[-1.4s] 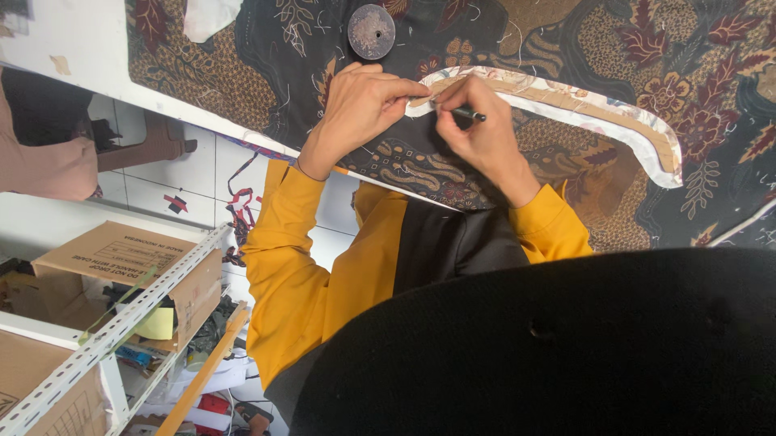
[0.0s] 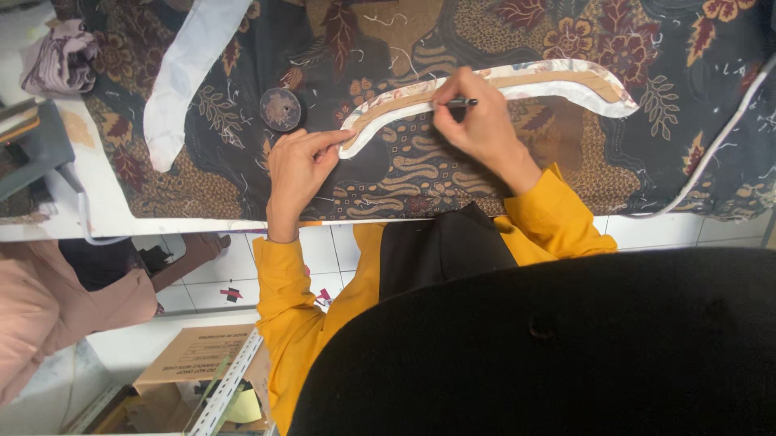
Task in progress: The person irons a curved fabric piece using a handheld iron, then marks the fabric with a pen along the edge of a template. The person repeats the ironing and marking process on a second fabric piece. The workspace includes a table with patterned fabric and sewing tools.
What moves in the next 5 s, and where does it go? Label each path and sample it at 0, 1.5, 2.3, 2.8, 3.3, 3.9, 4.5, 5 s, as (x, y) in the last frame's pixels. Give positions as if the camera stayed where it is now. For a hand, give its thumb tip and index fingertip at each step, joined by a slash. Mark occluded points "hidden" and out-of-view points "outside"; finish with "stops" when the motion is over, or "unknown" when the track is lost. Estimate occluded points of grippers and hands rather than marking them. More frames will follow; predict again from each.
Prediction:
green pencil: (458, 103) outside stops
curved brown cardboard template: (500, 82) (616, 101) (696, 167) (556, 105) (554, 99) outside stops
curved floral fabric strip with white backing: (515, 92) (515, 93) (457, 137) (204, 127) (333, 116) (494, 103) (485, 87) (488, 88)
left hand: (335, 148)/(348, 135) (375, 168)/(371, 164) (331, 150)/(339, 139) (39, 187)/(21, 162) unknown
right hand: (442, 105)/(452, 99) (408, 203)/(411, 178) (578, 99)/(581, 90) (640, 80)/(647, 79) (643, 90)/(656, 84) (555, 111)/(561, 96) (564, 111)/(581, 100) (552, 106)/(560, 103)

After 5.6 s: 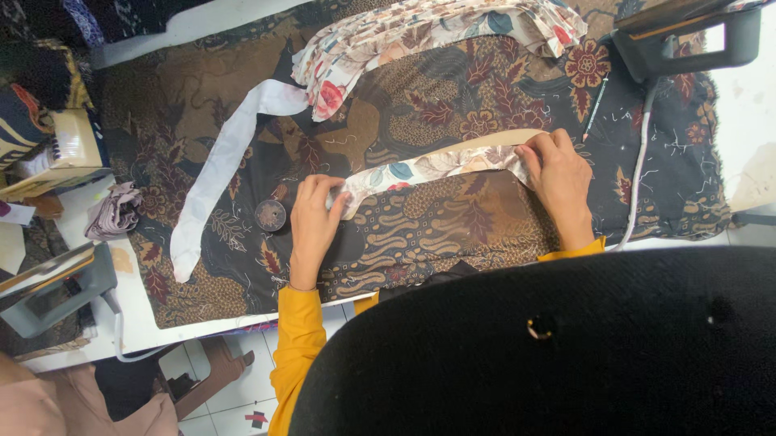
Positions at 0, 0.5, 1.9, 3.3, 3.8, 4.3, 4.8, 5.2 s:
curved brown cardboard template: (491, 139) (491, 139) (491, 139) (491, 139) (491, 139) (405, 151) (406, 93) (418, 90)
curved floral fabric strip with white backing: (434, 165) (432, 164) (459, 161) (430, 39) (424, 35) (423, 34) (423, 34) hidden
curved white-backed fabric strip: (223, 161) (223, 161) (223, 161) (223, 161) (223, 161) (218, 161) (247, 161) (357, 162)
left hand: (347, 196)/(341, 183) (335, 196)/(332, 192) (350, 213)/(347, 210) (345, 74)/(338, 70) (337, 56)/(331, 57) (273, 104)/(255, 74) (302, 121)/(293, 114) (404, 173)/(402, 155)
right hand: (516, 149)/(528, 146) (511, 155)/(520, 152) (417, 201)/(408, 186) (517, 14)/(522, 5) unknown

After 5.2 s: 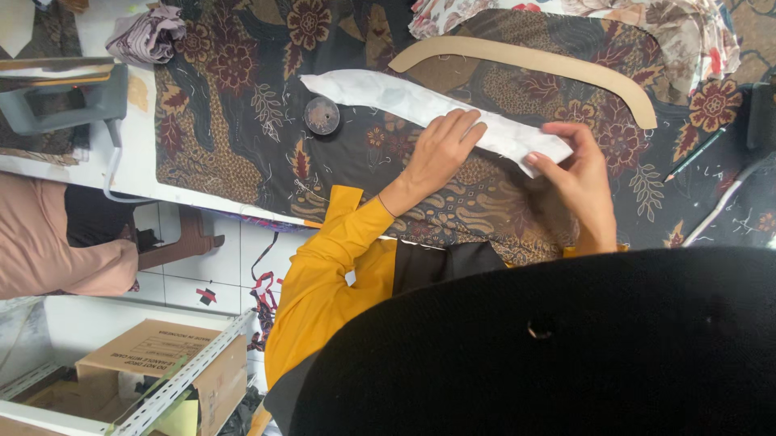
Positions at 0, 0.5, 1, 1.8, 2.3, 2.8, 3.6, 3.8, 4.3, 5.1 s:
curved brown cardboard template: (533, 58) (533, 58) (533, 58) (533, 58) (533, 58) (534, 70) (532, 178) (559, 144) (412, 116) (513, 148)
curved white-backed fabric strip: (430, 109) (472, 130) (509, 136) (506, 142) (504, 153) (504, 152) (510, 138) stops
left hand: (470, 142)/(480, 122) (504, 203)/(510, 150) (490, 196)/(483, 131) (458, 198)/(450, 143) (386, 150)/(374, 146) (384, 151)/(359, 128) (429, 146)/(437, 120) (438, 164)/(443, 139) (480, 169)/(482, 141) (469, 199)/(473, 169)
right hand: (531, 158)/(547, 129) (587, 174)/(609, 172) (628, 183)/(642, 175) (514, 199)/(554, 147) (507, 206)/(547, 154) (625, 142)/(649, 121) (631, 200)/(637, 192) (657, 194)/(670, 179) (502, 195)/(511, 167) (626, 181)/(624, 173)

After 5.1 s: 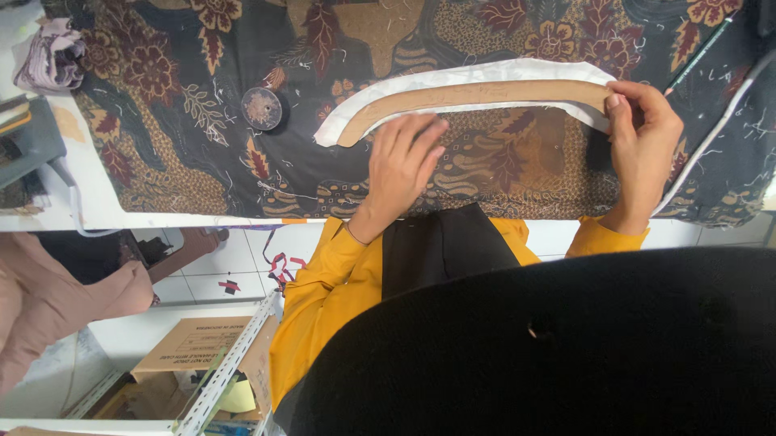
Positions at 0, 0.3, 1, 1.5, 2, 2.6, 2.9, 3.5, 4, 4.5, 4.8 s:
curved brown cardboard template: (479, 92) (488, 95) (485, 99) (468, 81) (468, 76) (466, 80) (459, 78) (461, 78) (461, 78) (470, 92) (479, 100)
curved white-backed fabric strip: (479, 73) (479, 73) (479, 73) (479, 73) (479, 73) (465, 65) (462, 64) (464, 64) (466, 64) (467, 77) (472, 82)
left hand: (443, 157)/(440, 124) (447, 167)/(418, 104) (446, 167)/(415, 108) (452, 150)/(414, 92) (370, 129)/(335, 99) (333, 128)/(313, 109) (332, 125)/(316, 104) (385, 133)/(362, 101) (430, 168)/(386, 103) (430, 173)/(388, 113) (431, 173)/(387, 115)
right hand: (614, 100)/(612, 90) (589, 117)/(615, 93) (484, 152)/(530, 95) (495, 132)/(532, 76) (494, 129)/(531, 75) (496, 129)/(532, 77) (497, 128)/(532, 77) (498, 127)/(532, 77) (499, 126)/(533, 76) (492, 138)/(529, 89) (488, 145)/(526, 96)

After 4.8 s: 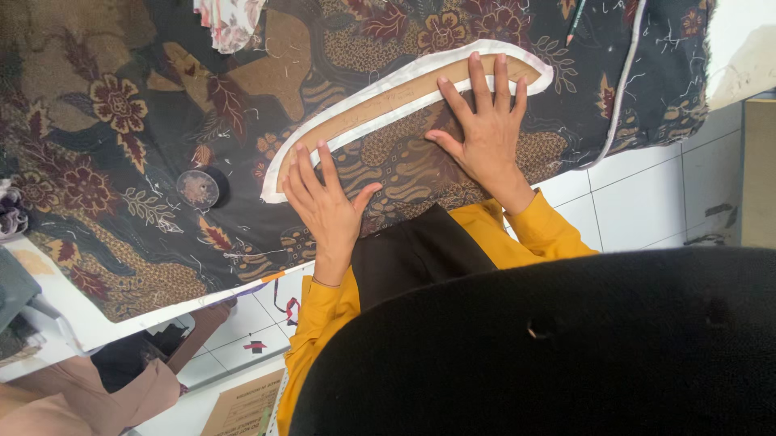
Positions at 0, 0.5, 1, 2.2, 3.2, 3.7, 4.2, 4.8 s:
green pencil: (576, 21) (576, 21) (576, 21) (576, 21) (558, 1) hidden hidden hidden
curved brown cardboard template: (394, 101) (390, 96) (392, 83) (400, 95) (394, 106) stops
curved white-backed fabric strip: (388, 85) (386, 80) (390, 66) (392, 78) (386, 88) stops
round metal weight: (199, 189) (199, 189) (197, 170) (337, 127) (328, 132) stops
left hand: (382, 181)/(320, 143) (382, 175)/(321, 138) (236, 170)/(180, 152) (358, 137)/(338, 93) (504, 72)/(504, 66) (513, 69)/(522, 47) (522, 67)/(534, 54) (515, 83)/(535, 72)
right hand: (425, 136)/(441, 80) (430, 127)/(444, 72) (431, 116)/(445, 61) (431, 130)/(445, 75) (578, 26)/(577, 18) (529, 82)/(545, 54) (534, 81)/(542, 74) (538, 91)/(542, 88)

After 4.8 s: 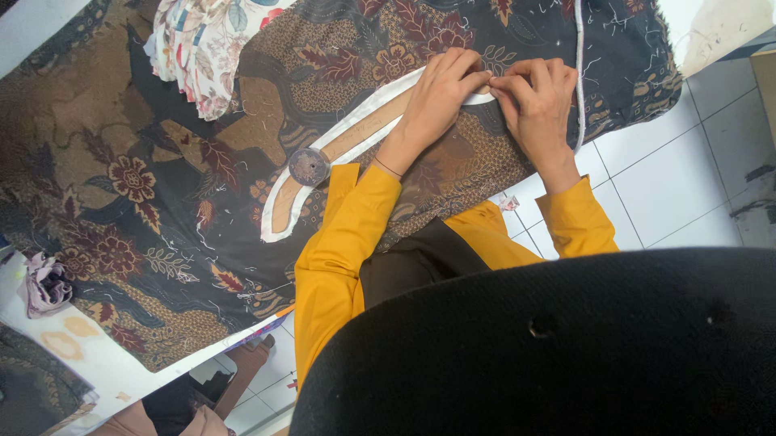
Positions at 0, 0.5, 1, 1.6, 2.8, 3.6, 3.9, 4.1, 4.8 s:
curved brown cardboard template: (366, 128) (364, 129) (365, 129) (362, 131) (355, 134) (339, 142) (338, 143) (387, 112) (365, 122)
curved white-backed fabric strip: (363, 114) (361, 113) (362, 113) (358, 116) (352, 120) (337, 131) (336, 132) (383, 104) (362, 113)
gray and silver clothes iron: hidden (610, 7) (578, 48) (546, 87) (523, 55) (496, 45) (480, 45) (473, 45) (450, 49)
left hand: (472, 88)/(488, 74) (476, 92)/(493, 82) (473, 95)/(492, 86) (460, 75)/(462, 57) (432, 85)/(427, 71) (400, 101)/(401, 91) (397, 104)/(401, 97) (383, 111)/(377, 87) (357, 121)/(349, 108)
right hand: (497, 91)/(499, 87) (558, 23)/outside unknown

